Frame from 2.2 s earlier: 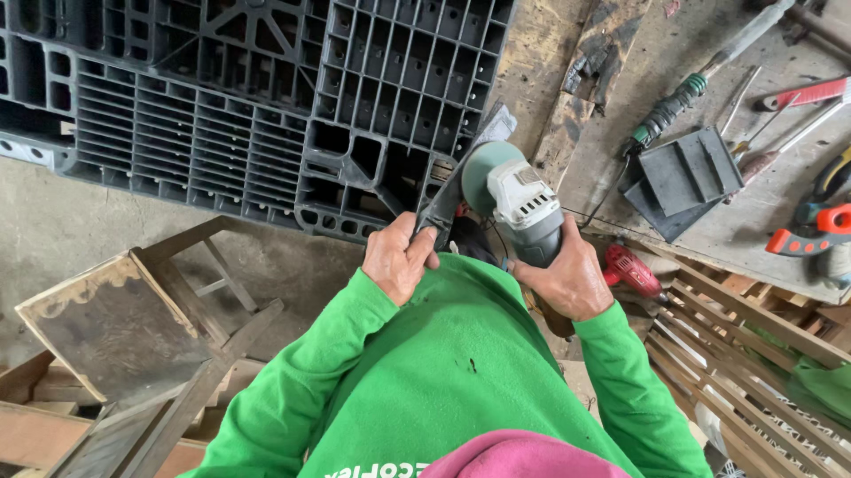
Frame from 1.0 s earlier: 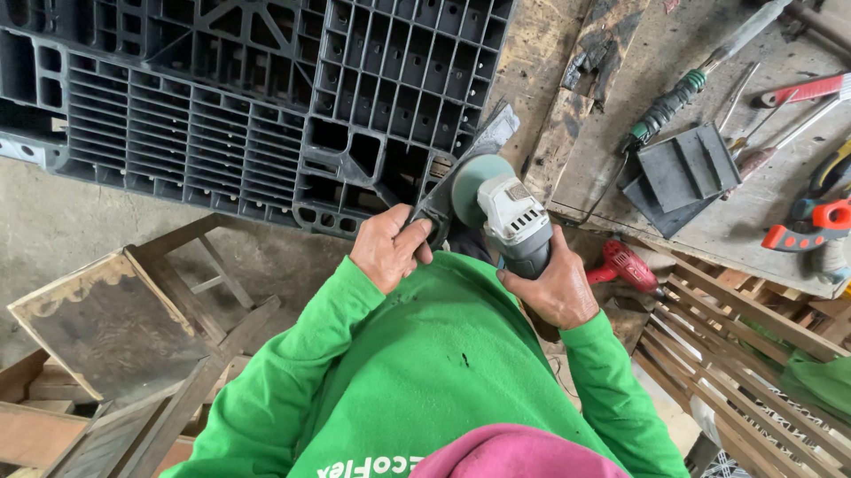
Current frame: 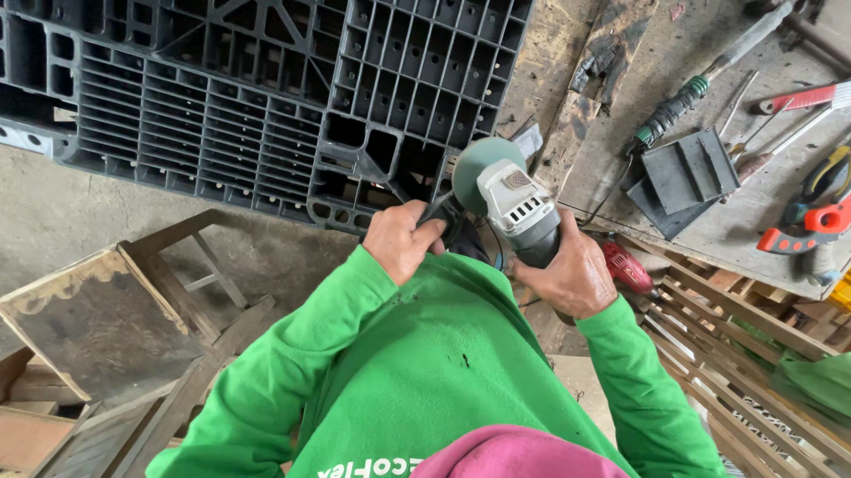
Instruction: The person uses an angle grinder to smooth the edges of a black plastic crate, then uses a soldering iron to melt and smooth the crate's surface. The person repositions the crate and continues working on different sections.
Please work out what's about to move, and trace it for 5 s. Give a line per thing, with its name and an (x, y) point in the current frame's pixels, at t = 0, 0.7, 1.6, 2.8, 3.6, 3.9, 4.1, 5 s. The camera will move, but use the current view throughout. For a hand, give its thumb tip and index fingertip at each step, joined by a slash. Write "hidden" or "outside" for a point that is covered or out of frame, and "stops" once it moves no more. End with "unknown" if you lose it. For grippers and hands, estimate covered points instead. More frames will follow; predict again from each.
angle grinder with green disc: (528, 223) (534, 221) (553, 201) (560, 228) (555, 239) (566, 236) (535, 240) (543, 237)
left hand: (440, 222)/(436, 230) (441, 225)/(429, 238) (437, 224)/(424, 236) (429, 228)/(423, 237) (427, 230)/(417, 240) (424, 230)/(418, 241) (426, 229)/(421, 237) (428, 225)/(424, 227)
right hand: (515, 260)/(548, 210) (525, 258)/(560, 215) (534, 238)/(579, 207) (539, 265)/(576, 233) (534, 275)/(571, 241) (544, 276)/(584, 240) (524, 283)/(560, 238) (523, 277)/(564, 240)

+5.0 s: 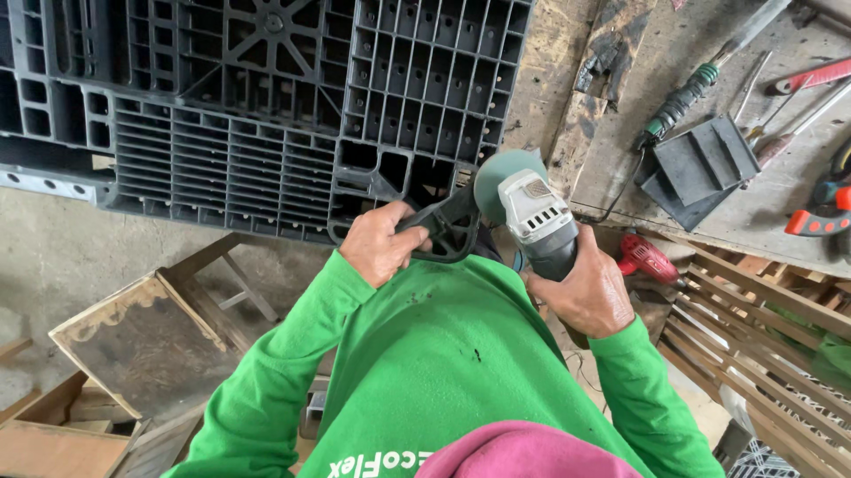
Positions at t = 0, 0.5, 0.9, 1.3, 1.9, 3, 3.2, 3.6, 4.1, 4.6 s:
angle grinder with green disc: (544, 232) (546, 220) (549, 217) (577, 203) (581, 208) (504, 258) (506, 254) (487, 223) (475, 209) (474, 212)
dark gray plastic strip: (460, 203) (475, 176) (477, 177) (487, 177) (411, 102) (378, 77) (386, 104) (357, 166) stops
left hand: (423, 231)/(420, 233) (454, 200)/(446, 204) (455, 204)/(450, 208) (450, 204)/(446, 209) (409, 179)/(410, 196) (386, 77)/(360, 55) (384, 114)/(368, 111) (382, 149)/(369, 162) stops
right hand: (525, 276)/(568, 233) (533, 262)/(570, 208) (535, 261)/(575, 212) (558, 250)/(605, 217) (549, 240)/(569, 206) (465, 279)/(493, 255) (467, 276)/(501, 247) (451, 251)/(492, 219) (438, 240)/(483, 210) (437, 241)/(482, 209)

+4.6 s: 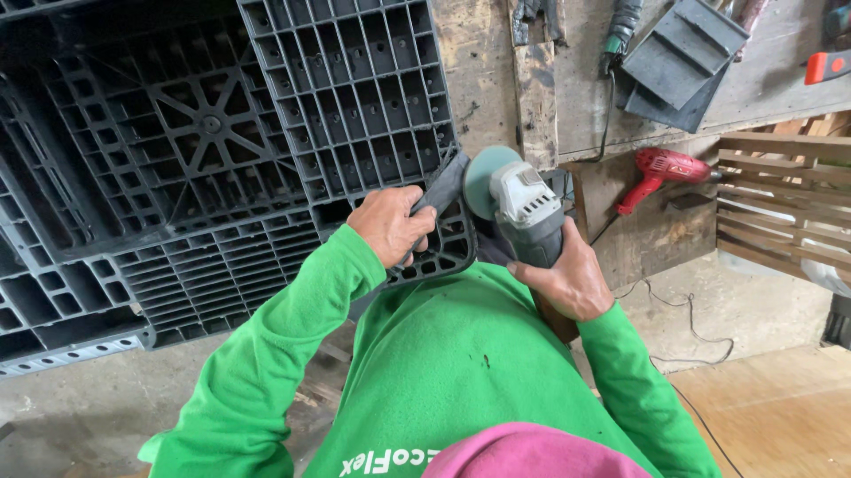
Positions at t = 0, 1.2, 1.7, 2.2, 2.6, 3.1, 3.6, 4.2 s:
angle grinder with green disc: (533, 222) (563, 206) (580, 244) (573, 245) (575, 243) (579, 237) (586, 247) (574, 244)
dark gray plastic strip: (416, 226) (416, 214) (393, 179) (389, 184) (388, 200) (388, 200) (376, 189) (392, 217)
left hand: (433, 211)/(424, 226) (430, 211)/(413, 215) (427, 161)/(406, 143) (428, 158)/(406, 140) (359, 125)/(368, 129) (439, 287)/(433, 280) (351, 181)/(372, 186) (391, 237)/(395, 226)
right hand: (510, 265)/(540, 214) (532, 246)/(572, 206) (546, 276)/(574, 233) (542, 282)/(565, 236) (545, 281)/(570, 231) (549, 273)/(573, 230) (556, 284)/(579, 246) (542, 283)/(565, 248)

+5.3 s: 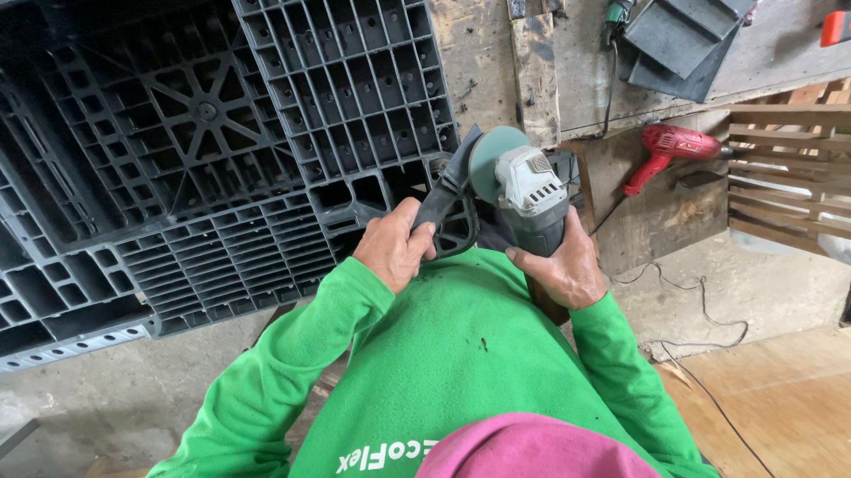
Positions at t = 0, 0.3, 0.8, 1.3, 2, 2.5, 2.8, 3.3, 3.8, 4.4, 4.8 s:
angle grinder with green disc: (536, 212) (536, 213) (535, 211) (535, 210) (536, 210) (535, 206) (538, 203) (540, 196) (568, 196) (547, 220) (544, 219)
left hand: (432, 225)/(423, 233) (437, 224)/(428, 234) (441, 224)/(430, 234) (442, 226)/(433, 236) (445, 228)/(434, 238) (445, 231)/(435, 240) (445, 234)/(435, 245) (447, 240)/(436, 252) (434, 236)/(434, 246) (421, 229)/(421, 244) (425, 232)/(421, 248)
right hand: (512, 252)/(545, 202) (511, 252)/(543, 200) (511, 250)/(543, 200) (512, 250)/(544, 201) (510, 249)/(544, 201) (512, 246)/(544, 197) (515, 243)/(545, 196) (521, 239)/(547, 190) (545, 238)/(571, 187) (529, 258)/(559, 212) (527, 256)/(556, 210)

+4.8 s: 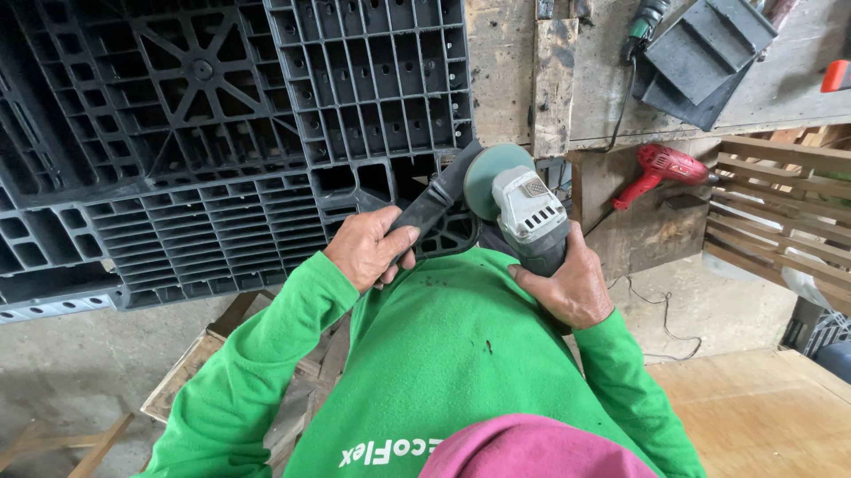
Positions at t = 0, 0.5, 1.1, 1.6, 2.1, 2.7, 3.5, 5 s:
angle grinder with green disc: (536, 232) (539, 230) (536, 235) (538, 229) (563, 225) (547, 225) stops
dark gray plastic strip: (415, 216) (417, 216) (415, 214) (415, 215) (447, 191) (464, 191) stops
left hand: (414, 233)/(409, 248) (413, 234)/(408, 246) (409, 234)/(405, 246) (411, 235)/(407, 246) (439, 228)/(451, 213) (459, 220)/(459, 230) stops
right hand: (514, 268)/(549, 224) (515, 266)/(552, 221) (517, 273)/(556, 232) (515, 266)/(557, 226) (531, 263)/(571, 219) (518, 261)/(558, 218) stops

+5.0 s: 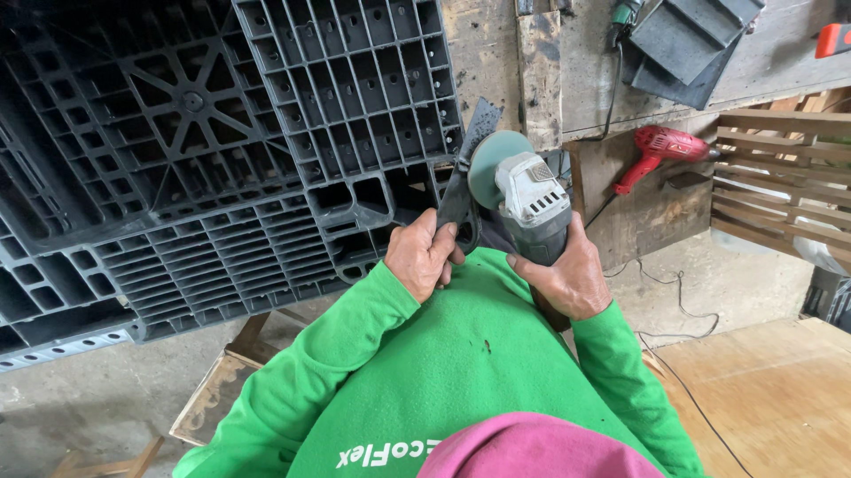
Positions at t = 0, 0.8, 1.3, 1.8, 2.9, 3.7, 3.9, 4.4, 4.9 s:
angle grinder with green disc: (537, 220) (539, 220) (542, 219) (544, 213) (540, 218) (547, 203) (552, 202) (567, 199) (559, 215)
dark gray plastic strip: (456, 197) (458, 199) (459, 198) (456, 191) (456, 200) (457, 188) (459, 197) (446, 216) (450, 214)
left hand: (454, 227)/(452, 241) (456, 229)/(453, 242) (455, 228)/(451, 243) (453, 225)/(455, 238) (455, 227)/(457, 236) (454, 222)/(456, 236) (455, 227)/(457, 240) (438, 238)/(435, 256) (441, 235)/(440, 252)
right hand: (512, 258)/(550, 212) (515, 257)/(551, 211) (515, 256)/(553, 212) (521, 250)/(560, 208) (522, 253)/(561, 208) (532, 248)/(571, 209) (536, 242)/(574, 198) (552, 244)/(584, 200) (546, 257)/(581, 214)

